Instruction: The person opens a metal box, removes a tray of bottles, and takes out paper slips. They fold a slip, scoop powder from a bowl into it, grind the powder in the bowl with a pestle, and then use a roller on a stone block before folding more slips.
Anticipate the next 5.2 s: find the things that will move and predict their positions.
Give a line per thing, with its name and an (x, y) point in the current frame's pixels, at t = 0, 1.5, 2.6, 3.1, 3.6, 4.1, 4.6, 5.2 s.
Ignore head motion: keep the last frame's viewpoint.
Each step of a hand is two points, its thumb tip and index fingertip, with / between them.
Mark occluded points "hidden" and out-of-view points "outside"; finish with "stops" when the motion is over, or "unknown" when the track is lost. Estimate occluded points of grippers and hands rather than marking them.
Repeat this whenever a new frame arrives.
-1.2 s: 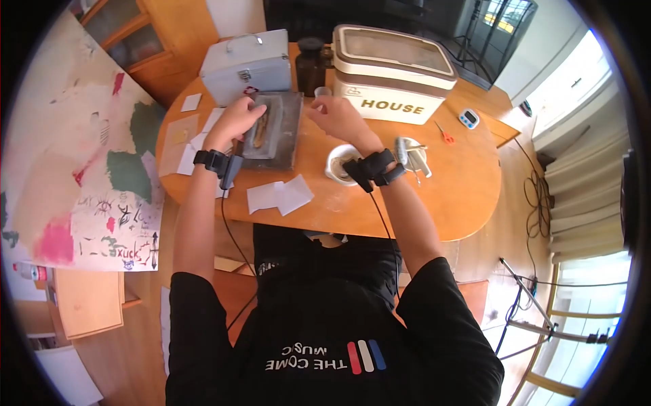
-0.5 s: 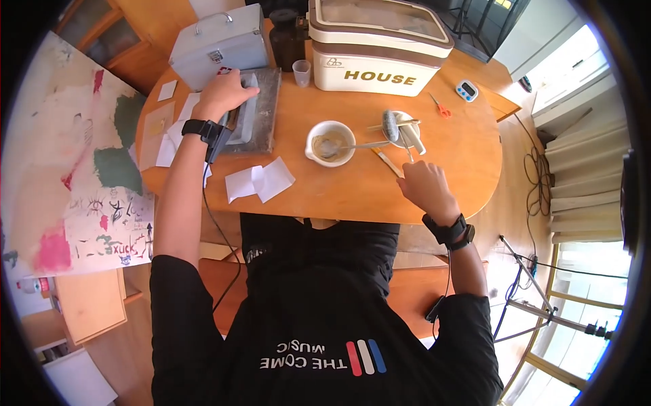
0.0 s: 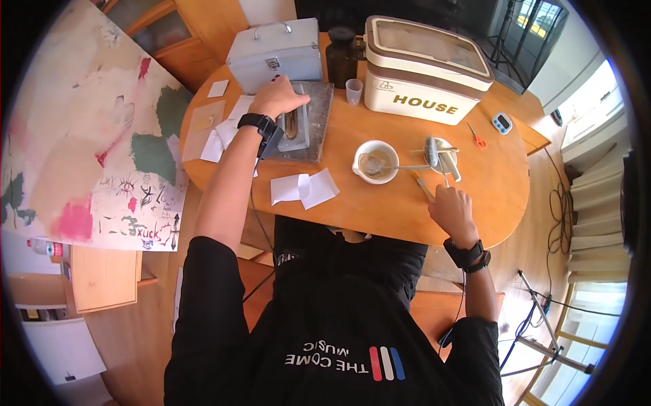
gray stone grinding trough: (294, 121) (293, 120) (336, 113) (368, 119) (381, 118) (381, 120) (314, 109) (293, 112)
small wooden-handled brush: (424, 188) (302, 94) (380, 93) (400, 111) (397, 154) (400, 141) (430, 191) (417, 168)
left hand: (305, 99)/(282, 86) (282, 106)/(285, 111) (326, 78)/(320, 87) (364, 92)/(350, 92) (381, 103)/(364, 88) (382, 109)/(366, 89) (303, 72)/(306, 83) (293, 90)/(294, 97)
right hand: (439, 199)/(441, 202) (299, 99)/(294, 103) (399, 109)/(403, 109) (421, 136)/(420, 131) (411, 172)/(405, 159) (415, 168)/(411, 156) (444, 217)/(439, 202) (416, 197)/(417, 192)

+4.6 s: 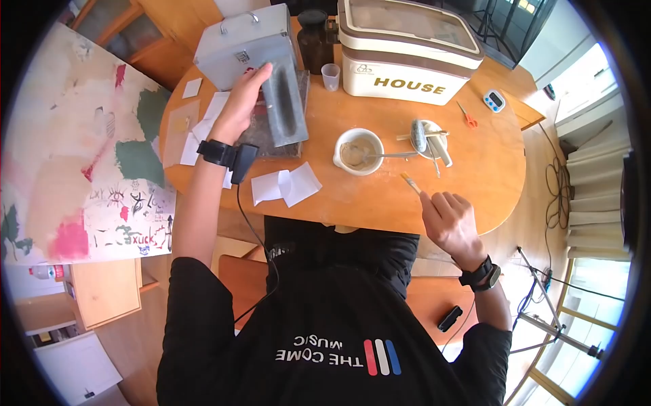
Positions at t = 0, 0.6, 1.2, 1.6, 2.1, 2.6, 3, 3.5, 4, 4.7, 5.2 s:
gray stone grinding trough: (285, 104) (266, 106) stops
small wooden-handled brush: (415, 188) (403, 159) (397, 158) stops
metal spoon: (381, 155) (381, 155) (381, 155) (385, 151) (375, 152) (375, 154) (373, 164) (376, 157) (368, 162) (490, 148) (463, 151)
left hand: (270, 64)/(277, 75) (265, 83)/(267, 89) (266, 84)/(254, 89) (278, 63)/(267, 58) (343, 137)/(351, 134) stops
right hand: (434, 209)/(428, 194) (404, 186)/(404, 182) (398, 184)/(402, 173) (403, 150)/(398, 145) (392, 173)/(384, 159) (391, 174)/(385, 159) (392, 190)/(383, 175) (394, 175)/(388, 164) (385, 185)/(379, 173) (505, 171)/(501, 164) (464, 172)/(461, 164)

